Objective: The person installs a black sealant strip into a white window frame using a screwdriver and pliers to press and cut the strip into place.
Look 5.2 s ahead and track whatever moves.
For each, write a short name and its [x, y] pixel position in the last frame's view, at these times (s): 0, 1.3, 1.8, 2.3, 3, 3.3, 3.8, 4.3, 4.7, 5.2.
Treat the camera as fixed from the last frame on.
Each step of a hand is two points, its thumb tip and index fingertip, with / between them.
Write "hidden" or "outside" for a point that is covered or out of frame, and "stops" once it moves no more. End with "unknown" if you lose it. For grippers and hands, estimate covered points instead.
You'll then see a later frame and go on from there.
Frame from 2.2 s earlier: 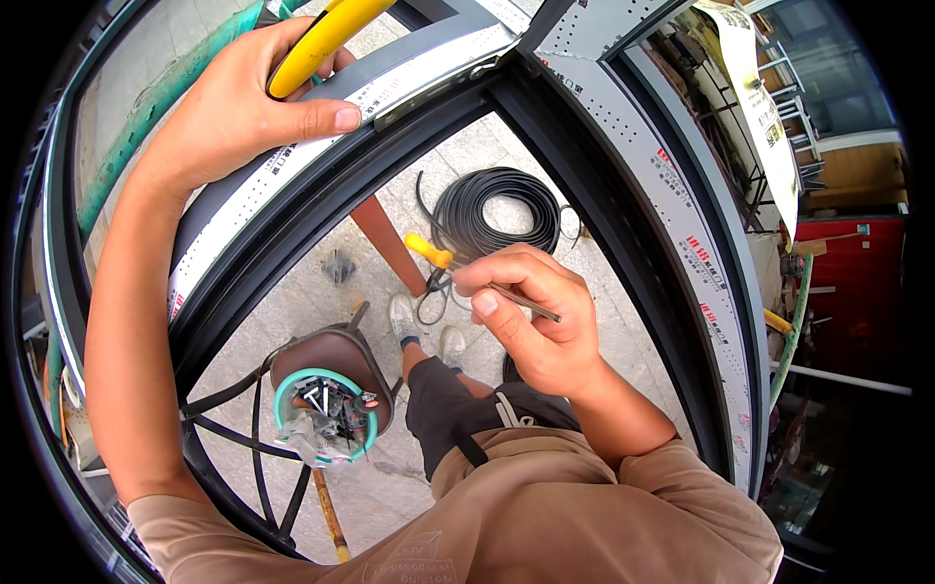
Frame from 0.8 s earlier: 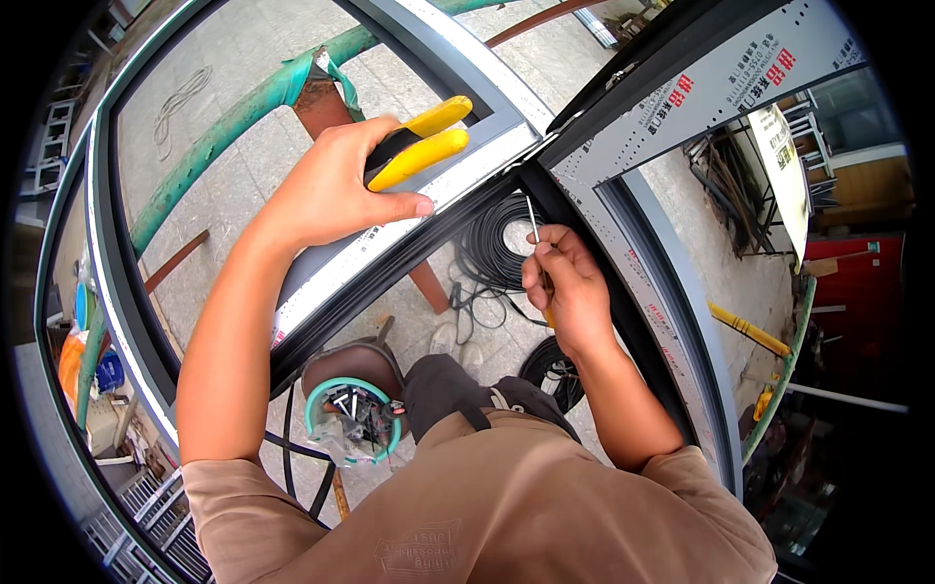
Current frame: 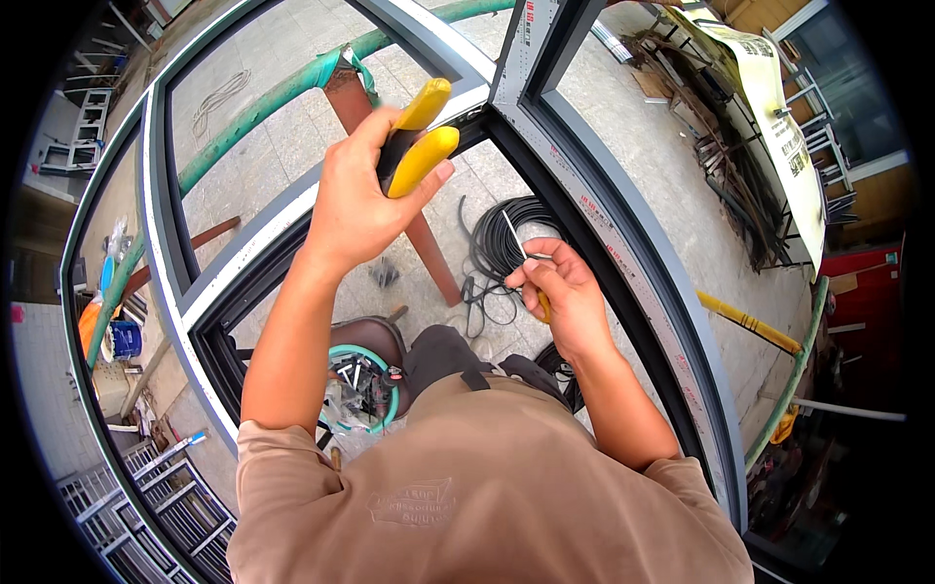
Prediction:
yellow-handled pliers: [406, 150] [351, 80] hidden hidden [692, 405] [723, 471] [692, 529] [672, 520] [674, 528] [678, 537]
yellow T-handle screwdriver: [532, 274] [530, 255] [521, 211] [523, 315] [635, 459] [656, 521] [674, 554] [668, 551] [662, 547] [669, 560]
left hand: [443, 169]/[426, 143] outside unknown
right hand: [528, 262]/[522, 252] [545, 266]/[523, 270] [528, 223]/[507, 221] [535, 325]/[519, 316] [636, 451]/[626, 452] [659, 515]/[654, 511] [679, 554]/[677, 542] [671, 555]/[669, 544] [661, 554]/[658, 542] [678, 577]/[678, 566]

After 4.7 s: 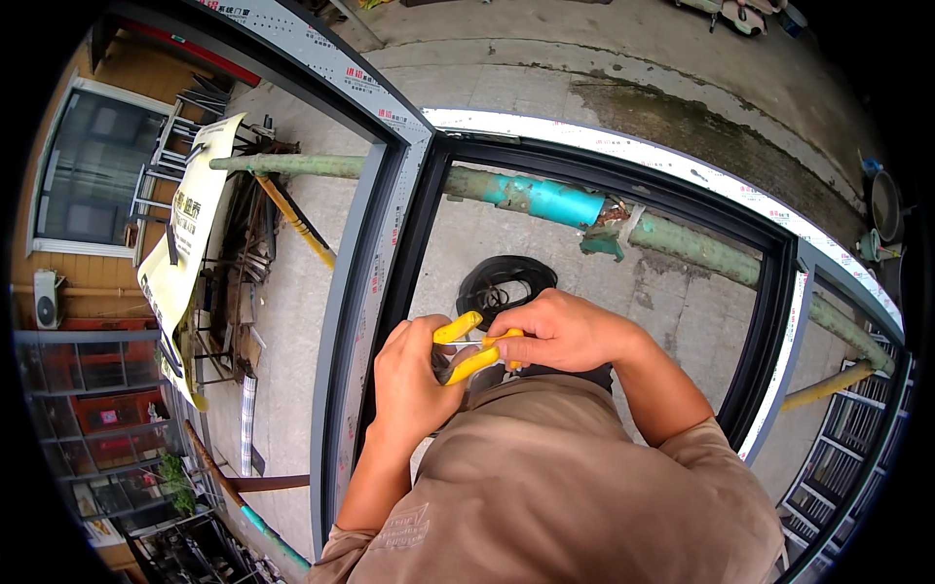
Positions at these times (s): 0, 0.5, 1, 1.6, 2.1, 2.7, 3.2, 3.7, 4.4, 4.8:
yellow-handled pliers: [454, 352] [472, 299] [489, 301] [465, 284] [462, 310] [470, 301] [429, 307] [234, 250] hidden hidden
yellow T-handle screwdriver: [494, 340] [511, 290] [512, 272] [485, 261] [496, 284] [498, 279] [471, 295] hidden hidden hidden
left hand: [466, 353]/[448, 325] [500, 312]/[469, 284] [512, 315]/[485, 285] [501, 295]/[479, 266] [501, 304]/[477, 288] [504, 297]/[484, 287] [485, 298]/[449, 278] [252, 238]/[238, 230] [328, 311]/[321, 310] [345, 294]/[339, 290]
right hand: [497, 353]/[492, 349] [516, 282]/[512, 253] [503, 278]/[499, 254] [472, 264]/[468, 211] [457, 146]/[461, 119] [456, 161]/[466, 138] [464, 155]/[470, 126] [475, 148]/[481, 141] [480, 150]/[481, 138] [482, 149]/[479, 130]

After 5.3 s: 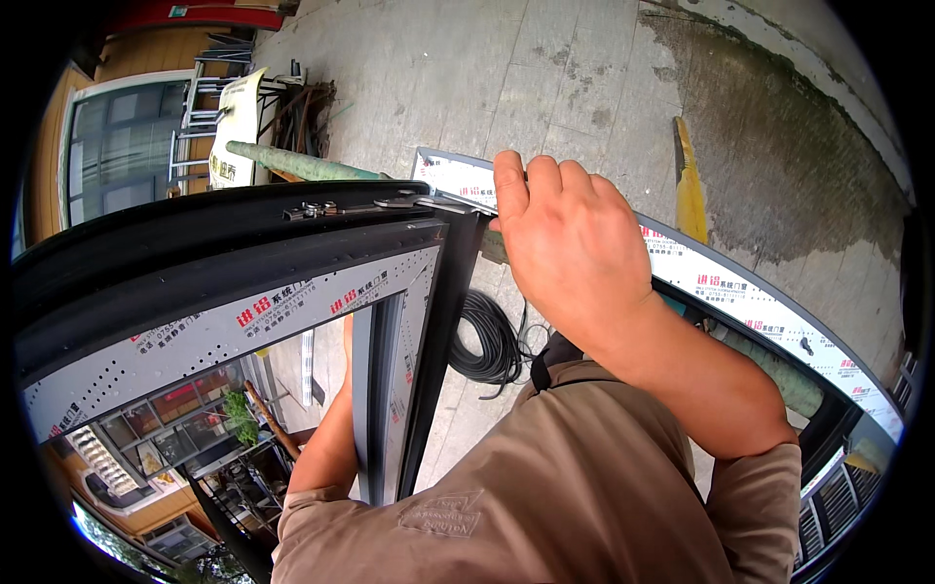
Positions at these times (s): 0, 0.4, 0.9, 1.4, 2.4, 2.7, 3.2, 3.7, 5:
yellow-handled pliers: hidden [315, 349] [345, 492] [554, 374] [629, 402] [600, 396] [594, 411] [691, 348] [661, 346]
yellow T-handle screwdriver: hidden hidden [379, 467] [591, 334] [568, 375] [542, 374] [538, 360] [543, 312] [525, 311]
left hand: [399, 310]/[393, 301] [321, 324]/[311, 318] [414, 492]/[378, 439] [586, 367]/[562, 329] [545, 350]/[551, 344] [524, 338]/[514, 305] [542, 359]/[569, 337] [543, 311]/[552, 268] [487, 308]/[537, 273]
right hand: [518, 225]/[521, 167] [513, 225]/[518, 162] [486, 219]/[506, 157] [515, 437]/[554, 326] [581, 374]/[599, 359] [548, 367]/[567, 360] [550, 383]/[575, 374] [649, 248]/[654, 185] [592, 279]/[611, 226]

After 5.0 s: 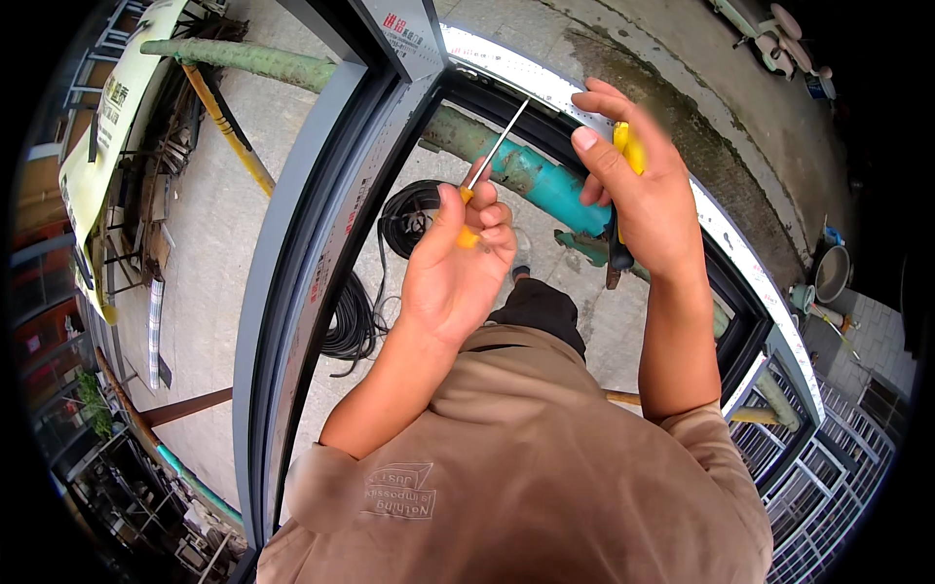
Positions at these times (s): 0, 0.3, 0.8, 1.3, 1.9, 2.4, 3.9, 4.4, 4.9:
yellow-handled pliers: [622, 212] [610, 178] [597, 178] [589, 182] [579, 191] [576, 196] [633, 200] [539, 320] [642, 250]
yellow T-handle screwdriver: [467, 193] [475, 183] [462, 196] [472, 209] [454, 217] [444, 214] [450, 263] [433, 390] [182, 188]
left hand: [432, 180]/[483, 160] [447, 180]/[493, 166] [459, 183]/[489, 202] [516, 260]/[472, 183] [495, 227]/[451, 186] [446, 193]/[464, 232] [434, 273]/[466, 266] [431, 400]/[442, 384] [160, 175]/[193, 178]
right hand: [576, 134]/[579, 113] [560, 152]/[573, 117] [555, 162]/[579, 154] [550, 167]/[575, 155] [545, 183]/[572, 170] [542, 189]/[572, 177] [605, 162]/[606, 168] [574, 290]/[530, 283] [704, 269]/[679, 237]

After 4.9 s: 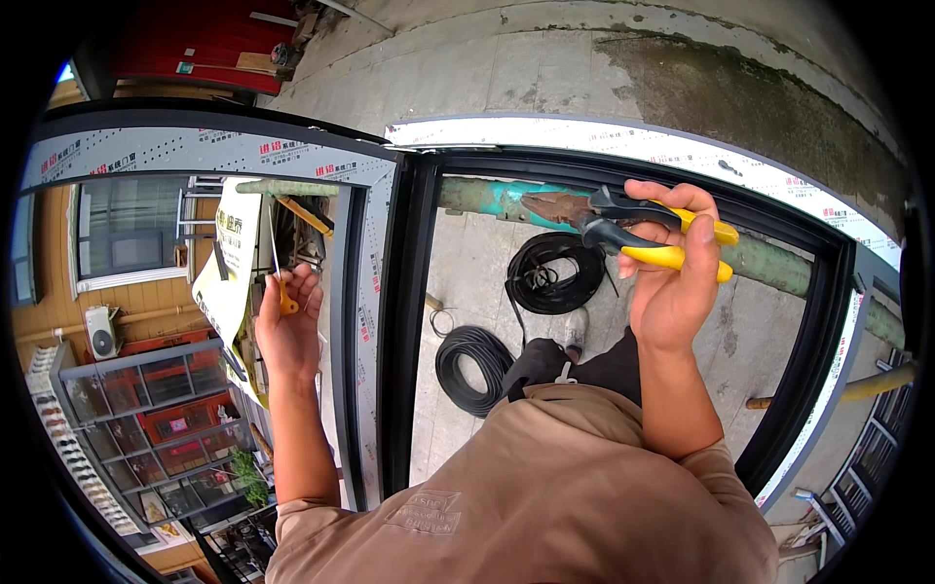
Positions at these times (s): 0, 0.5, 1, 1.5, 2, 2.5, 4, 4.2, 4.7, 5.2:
yellow-handled pliers: [621, 226] [616, 198] [627, 200] [608, 201] [604, 230] [477, 372] [411, 290] [409, 289] [411, 244] [455, 274]
yellow T-handle screwdriver: [282, 285] [321, 238] [302, 247] [305, 250] [281, 278] [415, 372] [329, 302] [334, 303] [335, 311] [314, 314]
left hand: [265, 279]/[288, 278] [316, 243]/[339, 238] [312, 245]/[336, 236] [312, 244]/[338, 237] [267, 272]/[287, 259] [379, 351]/[415, 364] [320, 293]/[333, 299] [328, 298]/[340, 303] [326, 306]/[340, 316] [307, 311]/[327, 318]
right hand: [699, 214]/[665, 194] [690, 206]/[666, 186] [681, 184]/[649, 171] [661, 188]/[635, 164] [664, 223]/[628, 195] [465, 459]/[472, 389] [414, 300]/[408, 315] [404, 309]/[411, 325] [409, 261]/[405, 281] [450, 306]/[446, 291]

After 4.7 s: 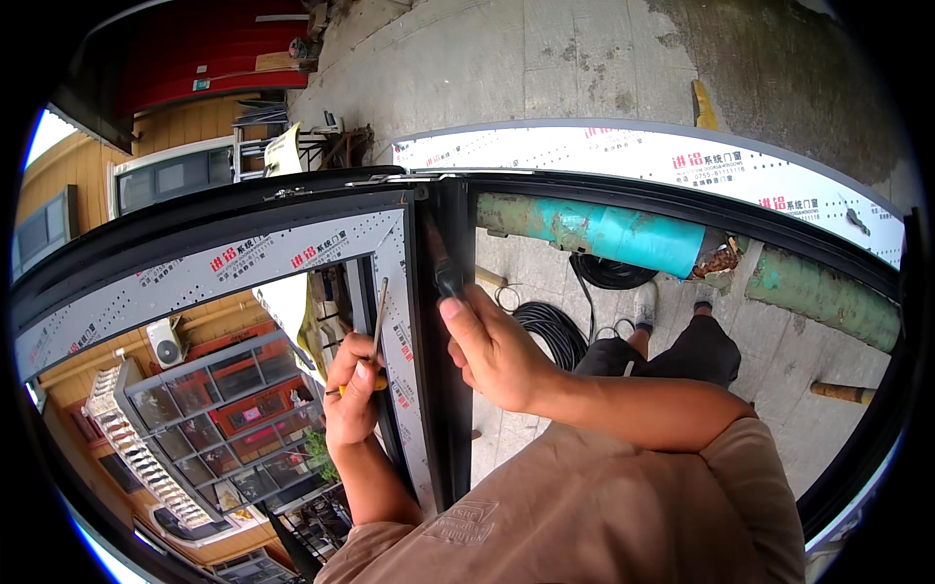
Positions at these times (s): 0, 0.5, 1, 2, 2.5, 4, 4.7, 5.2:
yellow-handled pliers: [449, 280] [502, 324] [445, 421] [477, 432] [397, 422] [378, 391] stops
yellow T-handle screwdriver: [373, 365] [344, 390] [408, 430] [534, 413] [550, 248] [503, 188] [492, 191] [493, 192]
left hand: [361, 366]/[380, 365] [333, 395]/[362, 385] [372, 427]/[420, 424] [448, 417]/[472, 390] [353, 382]/[318, 328] [337, 350]/[313, 309] [338, 346]/[317, 306] [340, 342]/[322, 307]
right hand: [446, 307]/[448, 321] [495, 372]/[494, 339] [463, 463]/[462, 389] [530, 433]/[528, 410] [549, 253]/[544, 284] [485, 207]/[516, 231] [519, 204]/[530, 194] [529, 205]/[526, 194]

